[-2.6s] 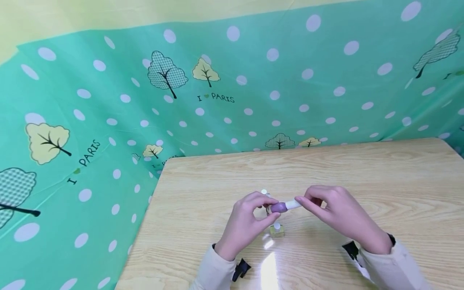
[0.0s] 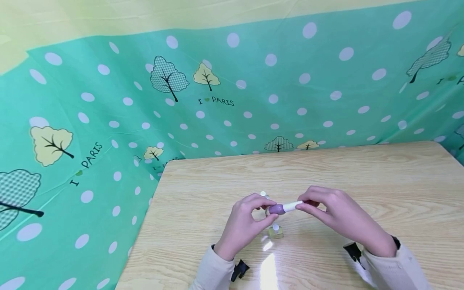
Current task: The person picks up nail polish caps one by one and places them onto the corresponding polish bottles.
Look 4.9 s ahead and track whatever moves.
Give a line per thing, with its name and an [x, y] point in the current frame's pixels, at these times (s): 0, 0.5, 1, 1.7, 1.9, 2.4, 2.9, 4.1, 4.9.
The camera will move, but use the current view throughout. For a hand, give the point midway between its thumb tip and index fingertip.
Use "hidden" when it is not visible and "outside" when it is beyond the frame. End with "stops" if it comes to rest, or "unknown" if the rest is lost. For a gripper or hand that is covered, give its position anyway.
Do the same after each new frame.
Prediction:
purple nail polish bottle with white cap: [284, 208] [283, 207] [284, 209] [283, 207] [282, 207] [282, 205] [279, 201] [268, 188] [256, 183]
left hand: [277, 213] [275, 213] [276, 215] [274, 213] [274, 213] [275, 211] [271, 207] [263, 193] [253, 189]
right hand: [297, 209] [295, 208] [296, 208] [295, 207] [295, 206] [294, 205] [288, 202] [281, 189] [289, 196]

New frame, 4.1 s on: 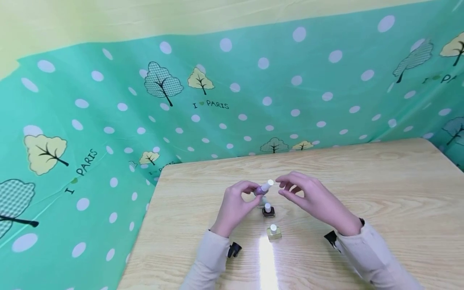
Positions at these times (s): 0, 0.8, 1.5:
purple nail polish bottle with white cap: [264, 188] [252, 184] [254, 188]
left hand: [260, 194] [250, 190] [253, 194]
right hand: [276, 190] [285, 196] [293, 201]

